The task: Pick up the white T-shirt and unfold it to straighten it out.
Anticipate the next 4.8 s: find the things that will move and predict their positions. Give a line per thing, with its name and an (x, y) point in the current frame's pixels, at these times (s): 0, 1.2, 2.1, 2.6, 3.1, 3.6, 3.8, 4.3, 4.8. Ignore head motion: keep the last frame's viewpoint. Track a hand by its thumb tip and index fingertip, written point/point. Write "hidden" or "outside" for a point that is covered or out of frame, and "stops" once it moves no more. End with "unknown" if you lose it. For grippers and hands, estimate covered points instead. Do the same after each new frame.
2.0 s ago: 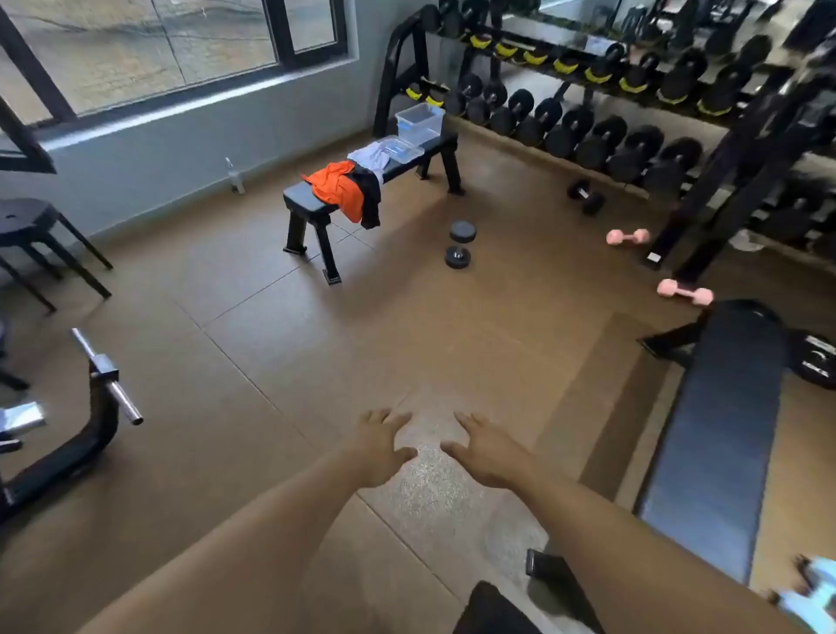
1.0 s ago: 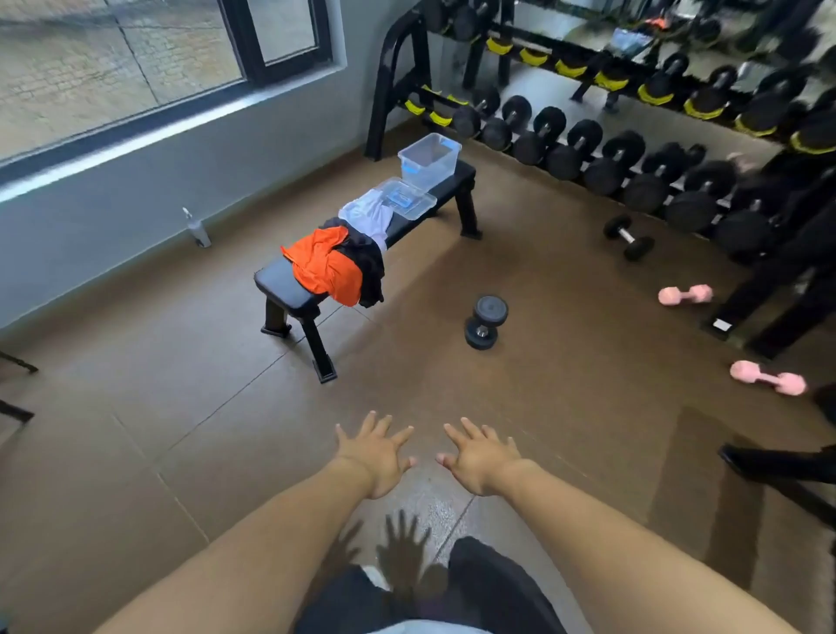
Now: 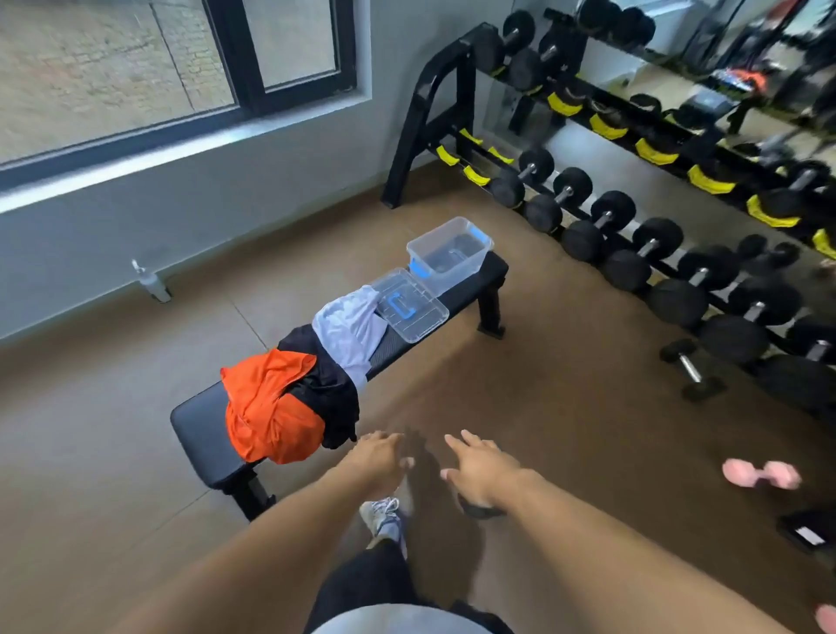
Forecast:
white T-shirt: (350, 329) (350, 329) (352, 332) (380, 323) (382, 321) (382, 340) (381, 336) (371, 342) (370, 330)
left hand: (408, 458)/(401, 437) (367, 335)/(356, 325) (323, 371)/(313, 363) (385, 311)/(377, 308) (359, 294)/(368, 302) (318, 315)/(324, 325) (348, 301)/(358, 308) (340, 322)/(338, 324) (316, 329)/(323, 327)
right hand: (444, 466)/(449, 431) (388, 323)/(370, 319) (355, 333)/(353, 337) (374, 287)/(376, 295) (408, 283)/(409, 286) (405, 298)/(400, 297) (388, 304)/(372, 295) (377, 325)/(374, 319) (383, 266)/(378, 265)

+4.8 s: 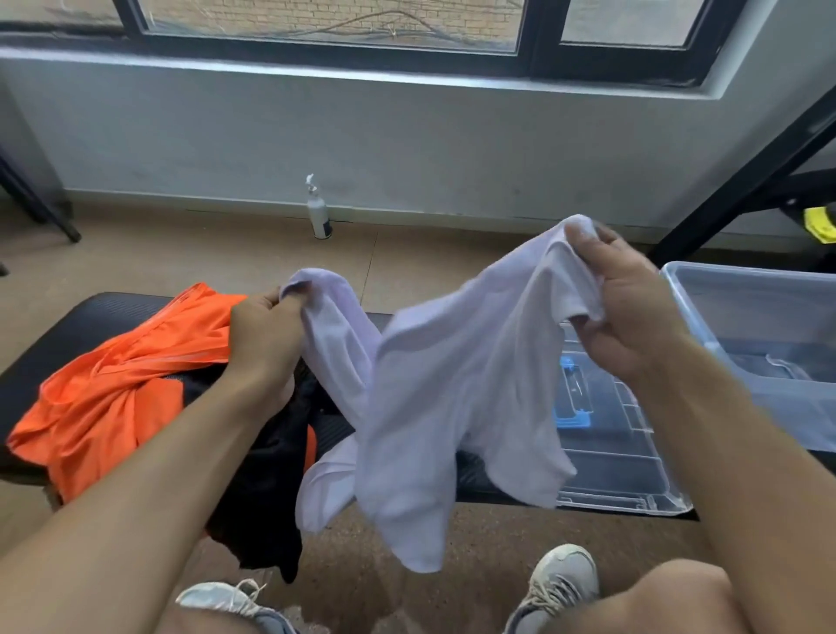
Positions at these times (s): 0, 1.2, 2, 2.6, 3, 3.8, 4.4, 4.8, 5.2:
white T-shirt: (438, 386) (417, 450) (382, 430) (378, 416) (366, 432) (334, 448) (383, 449) (394, 460) (406, 435)
left hand: (306, 287)/(326, 295) (415, 367)/(421, 358) (310, 289)/(318, 297) (273, 294)/(280, 314) (258, 301)/(266, 307) (251, 308)/(266, 323) (269, 391)/(242, 388) (228, 395)/(222, 377) (220, 315)/(224, 322)
right hand: (565, 228)/(553, 230) (398, 365)/(413, 361) (426, 446)/(445, 426) (480, 380)/(496, 367) (582, 345)/(572, 350) (376, 461)/(389, 442) (538, 328)/(535, 325) (598, 329)/(603, 329) (659, 335)/(674, 293)

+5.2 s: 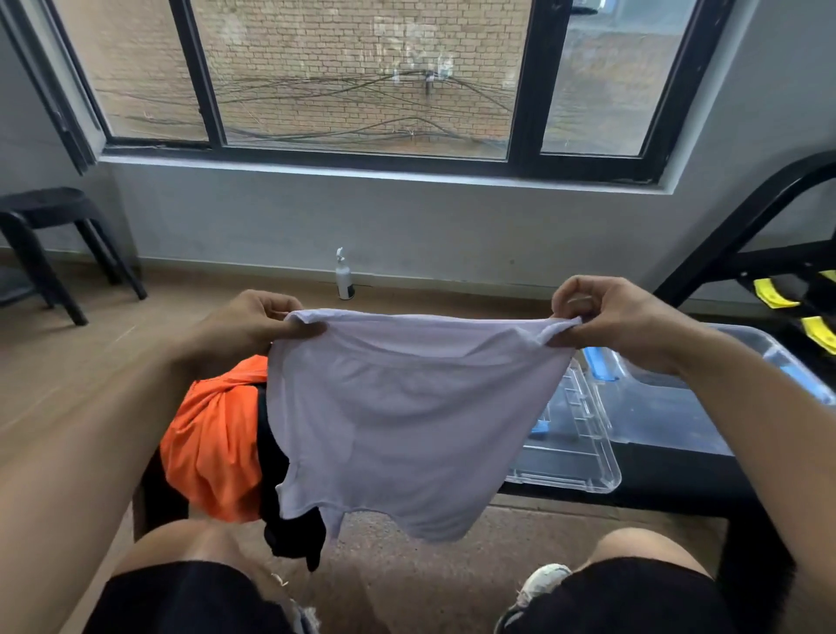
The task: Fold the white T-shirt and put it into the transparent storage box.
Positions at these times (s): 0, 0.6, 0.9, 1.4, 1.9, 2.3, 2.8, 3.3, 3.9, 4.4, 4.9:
white T-shirt: (411, 412) (419, 419) (405, 432) (393, 440) (398, 428) (410, 427) (405, 429) (448, 365) (426, 425) (416, 428) (409, 428)
left hand: (323, 322)/(312, 333) (353, 330)/(354, 341) (383, 339)/(376, 361) (400, 350)/(400, 360) (397, 362)/(400, 367) (389, 344)/(386, 353) (409, 345)/(412, 357) (415, 449)/(418, 431) (339, 387)/(334, 364) (319, 394)/(308, 387) (315, 390)/(304, 384)
right hand: (551, 343)/(555, 319) (494, 331)/(490, 337) (435, 359)/(444, 355) (406, 347)/(400, 359) (408, 392)/(410, 373) (434, 381)/(476, 371) (401, 387)/(417, 365) (476, 242)/(480, 251) (539, 389)/(549, 378) (424, 388)/(425, 372) (379, 374)/(390, 371)

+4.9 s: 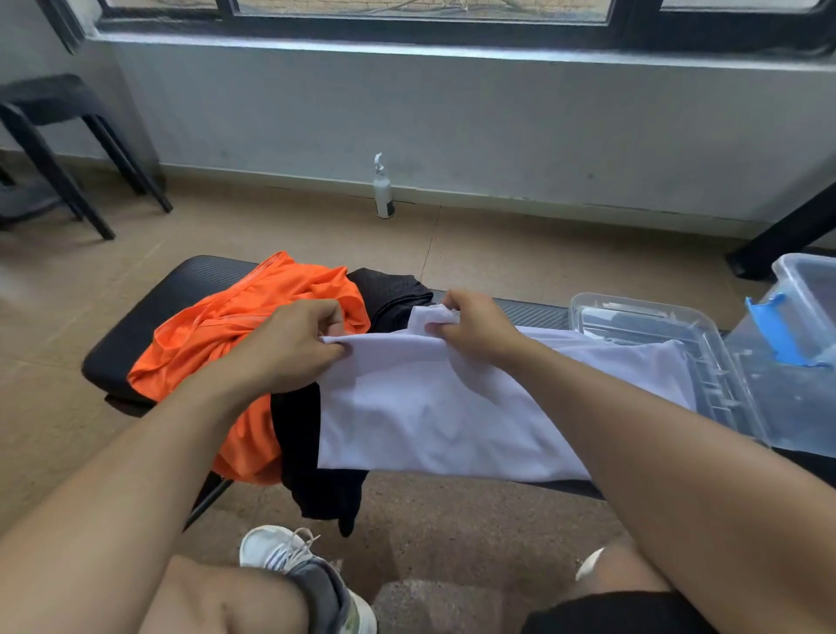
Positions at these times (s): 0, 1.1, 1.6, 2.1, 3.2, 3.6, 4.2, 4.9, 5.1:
white T-shirt: (470, 405) (487, 405) (498, 403) (497, 394) (476, 390) (447, 401) (454, 390) (508, 338) (530, 281)
left hand: (344, 348)/(327, 343) (375, 323)/(339, 324) (353, 323)/(357, 324) (351, 334)/(355, 327) (378, 337)/(354, 350) (430, 325)/(416, 338) (449, 360)/(457, 291) (451, 278)/(446, 275) (451, 284)/(453, 282)
right hand: (429, 325)/(445, 322) (523, 337)/(536, 338) (626, 344)/(641, 347) (622, 329)/(638, 334) (552, 343)/(555, 317) (430, 342)/(451, 310) (449, 363)/(459, 248) (553, 298)/(561, 274) (580, 292)/(578, 271)

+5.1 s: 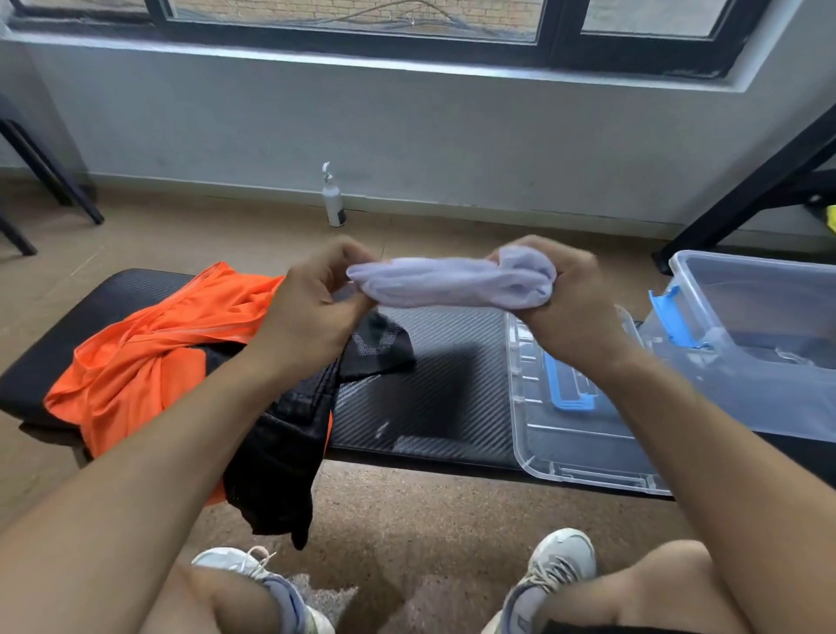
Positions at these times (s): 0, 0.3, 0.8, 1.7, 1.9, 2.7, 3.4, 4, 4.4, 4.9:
white T-shirt: (451, 282) (435, 384) (432, 391) (422, 385) (411, 388) (425, 406) (599, 296) (813, 373) (759, 381) (763, 382)
left hand: (379, 288)/(379, 286) (387, 410)/(386, 408) (378, 376)/(372, 367) (391, 363)/(378, 354) (385, 358)/(381, 355) (391, 376)/(400, 368) (516, 259)/(497, 216) (703, 360)/(702, 287) (690, 351)/(684, 282) (647, 341)/(638, 279)
right hand: (497, 291)/(491, 271) (489, 420)/(485, 413) (463, 372)/(465, 345) (449, 346)/(448, 317) (427, 382)/(419, 346) (419, 397)/(411, 339) (593, 272)/(587, 231) (793, 340)/(752, 334) (731, 342)/(706, 323) (745, 345)/(717, 328)

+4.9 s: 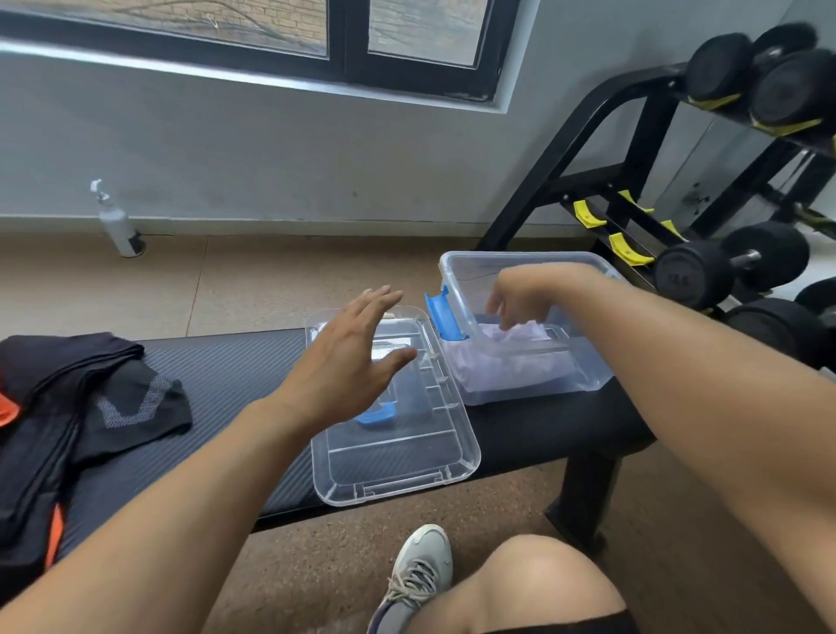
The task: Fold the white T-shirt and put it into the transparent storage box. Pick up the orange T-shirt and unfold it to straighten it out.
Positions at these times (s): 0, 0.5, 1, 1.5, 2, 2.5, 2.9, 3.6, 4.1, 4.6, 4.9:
orange T-shirt: (7, 409) (7, 409) (7, 409) outside outside (77, 531) (71, 572) (108, 557) (12, 600) outside outside
left hand: (413, 344)/(400, 286) (140, 422)/(103, 363) outside outside (13, 461)/(3, 449) outside (111, 504)/(116, 403) (92, 441)/(76, 450) (91, 453)/(100, 433) outside/(38, 456) outside
right hand: (506, 327)/(489, 316) (177, 346)/(162, 321) (53, 445)/(19, 401) (24, 450)/outside outside (175, 430)/(121, 441) (207, 477)/(126, 519) (201, 481)/(216, 463) (66, 413)/(47, 457) (113, 539)/(70, 489) (104, 540)/(131, 514)

